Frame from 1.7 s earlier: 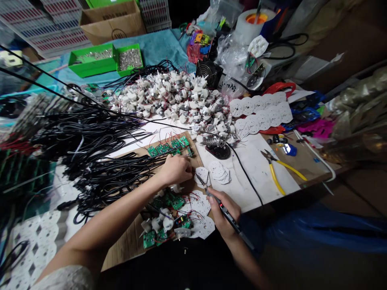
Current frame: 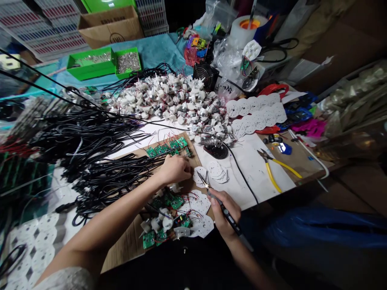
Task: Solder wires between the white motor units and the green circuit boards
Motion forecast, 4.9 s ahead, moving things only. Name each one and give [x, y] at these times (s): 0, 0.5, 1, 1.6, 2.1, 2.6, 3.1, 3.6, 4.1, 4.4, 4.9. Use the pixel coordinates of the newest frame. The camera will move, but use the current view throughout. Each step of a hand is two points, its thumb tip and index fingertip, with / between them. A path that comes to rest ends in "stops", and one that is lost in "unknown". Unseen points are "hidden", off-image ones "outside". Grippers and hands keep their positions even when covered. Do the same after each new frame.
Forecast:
soldering iron: [226, 212] [229, 213] [213, 202] [201, 195] [194, 188] [235, 195] [250, 139] [248, 144] stops
black cylindrical housing: hidden hidden [326, 247] [326, 247] [326, 247] [326, 247] [326, 247] [326, 247] [295, 254] [279, 265] [265, 260]
left hand: [188, 173]/[187, 175] [189, 187]/[187, 188] [187, 188]/[183, 190] [188, 191]/[188, 189] [182, 188]/[176, 191] [183, 183]/[187, 180] [183, 183]/[186, 182] [186, 186]/[187, 185] unknown
right hand: [214, 199]/[209, 190] [219, 199]/[216, 189] [203, 192]/[200, 181] [191, 186]/[187, 174] [349, 220]/[292, 214] [292, 208]/[269, 203] [232, 128]/[228, 136] [327, 214]/[317, 206] [293, 216]/[288, 218] [277, 223]/[274, 226] [263, 216]/[260, 223]

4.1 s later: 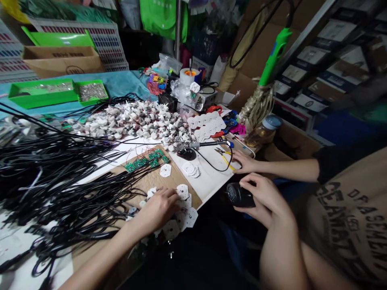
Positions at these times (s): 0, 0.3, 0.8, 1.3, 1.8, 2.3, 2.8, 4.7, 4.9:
black cylindrical housing: [241, 195] [235, 203] [222, 192] [169, 188] [132, 199] [114, 200] [129, 182] [132, 208] [136, 204]
yellow-handled pliers: [227, 157] [227, 157] [227, 157] [227, 157] [227, 157] [227, 157] [227, 157] [199, 207] [190, 193]
right hand: [241, 181]/[240, 184] [234, 188]/[233, 192] [222, 180]/[222, 186] [178, 163]/[180, 169] [152, 170]/[159, 164] [130, 206]/[145, 162] [150, 187]/[154, 159] [178, 230]/[171, 212] [177, 204]/[168, 189]

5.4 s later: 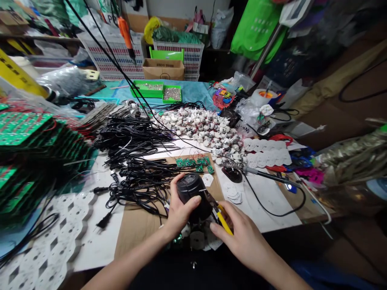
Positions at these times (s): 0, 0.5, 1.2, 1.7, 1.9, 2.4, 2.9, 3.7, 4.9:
black cylindrical housing: [194, 197] [196, 204] [196, 191] [201, 194] [201, 193] [201, 198] [201, 207] [199, 202] [205, 199]
yellow-handled pliers: [220, 215] [225, 216] [227, 216] [233, 220] [233, 217] [236, 211] [236, 200] [242, 179] [231, 214]
left hand: [199, 195]/[183, 175] [199, 199]/[193, 177] [206, 197]/[186, 173] [211, 200]/[193, 174] [210, 200]/[194, 173] [208, 200]/[201, 173] [210, 195]/[208, 183] [199, 188]/[204, 191] [212, 196]/[197, 178]
right hand: [216, 221]/[215, 213] [226, 218]/[221, 213] [224, 230]/[222, 224] [236, 234]/[233, 231] [238, 227]/[231, 225] [250, 216]/[238, 211] [253, 197]/[241, 192] [254, 178]/[241, 174] [230, 225]/[229, 220]

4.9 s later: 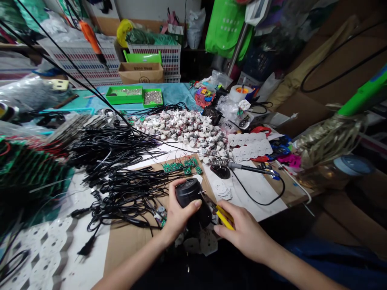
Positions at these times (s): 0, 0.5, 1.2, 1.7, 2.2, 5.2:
black cylindrical housing: [193, 203] [191, 214] [190, 252] [179, 214] [190, 214] [199, 235]
yellow-handled pliers: [220, 213] [222, 204] [231, 222] [269, 203] [237, 204] [233, 211]
left hand: [199, 200]/[184, 182] [194, 205]/[193, 189] [197, 233]/[205, 220] [177, 196]/[176, 195] [191, 199]/[185, 186] [205, 230]/[198, 206]
right hand: [220, 226]/[218, 220] [234, 205]/[224, 200] [239, 203]/[230, 203] [252, 214]/[252, 206] [231, 209]/[231, 203] [241, 206]/[230, 202]

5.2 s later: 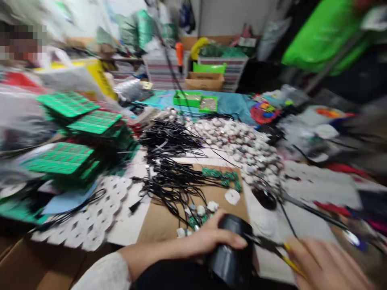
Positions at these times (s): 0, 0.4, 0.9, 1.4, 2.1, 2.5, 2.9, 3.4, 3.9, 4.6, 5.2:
black cylindrical housing: [232, 250] [228, 217] [236, 222] [247, 239] [244, 233] [238, 262] [235, 257] [237, 227] [239, 223] stops
yellow-handled pliers: [278, 251] [267, 249] [277, 263] outside [288, 267] [291, 251] [294, 257] [298, 250] [285, 271] [294, 259] [276, 262]
left hand: [243, 249]/[234, 221] [240, 222]/[220, 194] [248, 235]/[234, 205] [249, 250]/[254, 230] [257, 241]/[238, 204] [248, 242]/[251, 254] [244, 241]/[244, 241] [247, 227]/[227, 200] [253, 240]/[235, 208] unknown
right hand: [292, 250]/[277, 238] [258, 257]/[257, 247] [265, 272]/[266, 271] outside [298, 276]/[295, 276] [312, 234]/[303, 235] [311, 254]/[293, 243] [291, 255]/[290, 246] [277, 282]/[278, 282] [319, 245]/[300, 244] [270, 272]/[269, 264]

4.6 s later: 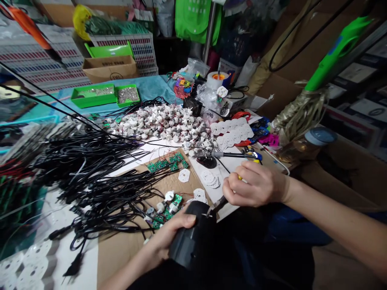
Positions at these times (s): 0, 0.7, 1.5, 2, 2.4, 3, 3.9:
black cylindrical housing: [187, 201] [185, 202] [189, 225] [196, 237] [192, 234] [187, 231] [185, 225]
yellow-handled pliers: [223, 201] [218, 209] [219, 207] [227, 205] [225, 206] [221, 206] [214, 206]
right hand: [231, 180]/[223, 187] [217, 220]/[215, 215] [225, 203]/[221, 204] [231, 194]/[223, 198] [235, 196]/[225, 198] unknown

